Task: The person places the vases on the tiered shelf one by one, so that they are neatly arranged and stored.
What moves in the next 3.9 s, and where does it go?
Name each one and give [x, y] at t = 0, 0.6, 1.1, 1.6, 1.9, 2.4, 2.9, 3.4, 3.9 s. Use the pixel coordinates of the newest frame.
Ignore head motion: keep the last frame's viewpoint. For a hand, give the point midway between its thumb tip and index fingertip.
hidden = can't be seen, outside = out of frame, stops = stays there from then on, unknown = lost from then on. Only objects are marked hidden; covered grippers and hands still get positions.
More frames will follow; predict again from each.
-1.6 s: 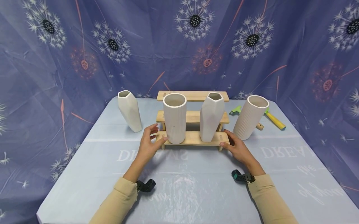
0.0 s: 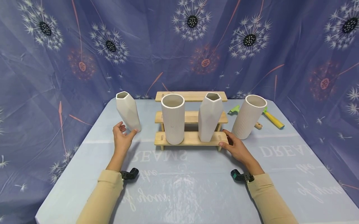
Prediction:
white faceted vase: [128, 112] [128, 112] [128, 112] [128, 112] [128, 112] [128, 112] [125, 111] [125, 105] [125, 97]
left hand: [127, 126] [127, 122] [130, 122] [130, 122] [131, 121] [131, 121] [130, 120] [131, 116] [132, 108]

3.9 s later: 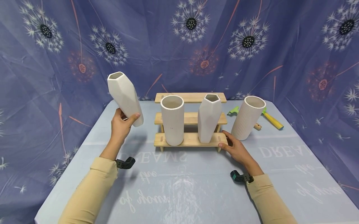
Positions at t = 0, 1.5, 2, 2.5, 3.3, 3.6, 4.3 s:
white faceted vase: [125, 98] [149, 70] [156, 70] [162, 70] [167, 71] stops
left hand: [132, 110] [154, 84] [161, 83] [165, 83] [169, 83] [169, 82] [166, 87]

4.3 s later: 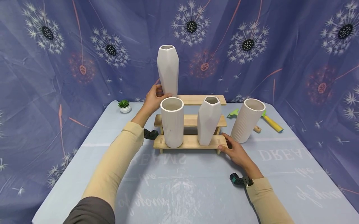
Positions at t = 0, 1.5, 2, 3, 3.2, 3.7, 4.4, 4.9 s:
left hand: [167, 89] [150, 128] [155, 137] [159, 139] stops
right hand: [221, 140] [221, 140] [222, 140] [222, 140] [222, 140] [223, 140] [237, 141] [245, 141]

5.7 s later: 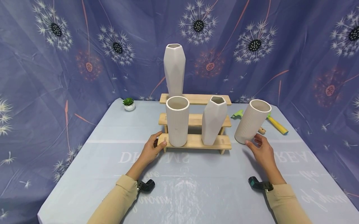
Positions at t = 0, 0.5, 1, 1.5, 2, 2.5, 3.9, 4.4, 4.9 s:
white ribbed cylindrical vase: [253, 121] [253, 121] [253, 121] [253, 121] [252, 121] [253, 121] [259, 122] [263, 117] [266, 112]
right hand: [254, 138] [253, 135] [251, 133] [250, 133] [250, 132] [250, 132] [255, 134] [257, 131] [258, 125]

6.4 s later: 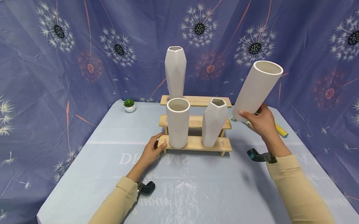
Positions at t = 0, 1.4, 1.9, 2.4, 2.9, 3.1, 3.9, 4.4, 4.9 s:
white ribbed cylindrical vase: [257, 91] [238, 78] [230, 79] [225, 79] [223, 78] [222, 77] [218, 76] stops
right hand: [248, 104] [232, 94] [226, 94] [221, 93] [220, 92] [220, 92] [216, 92] stops

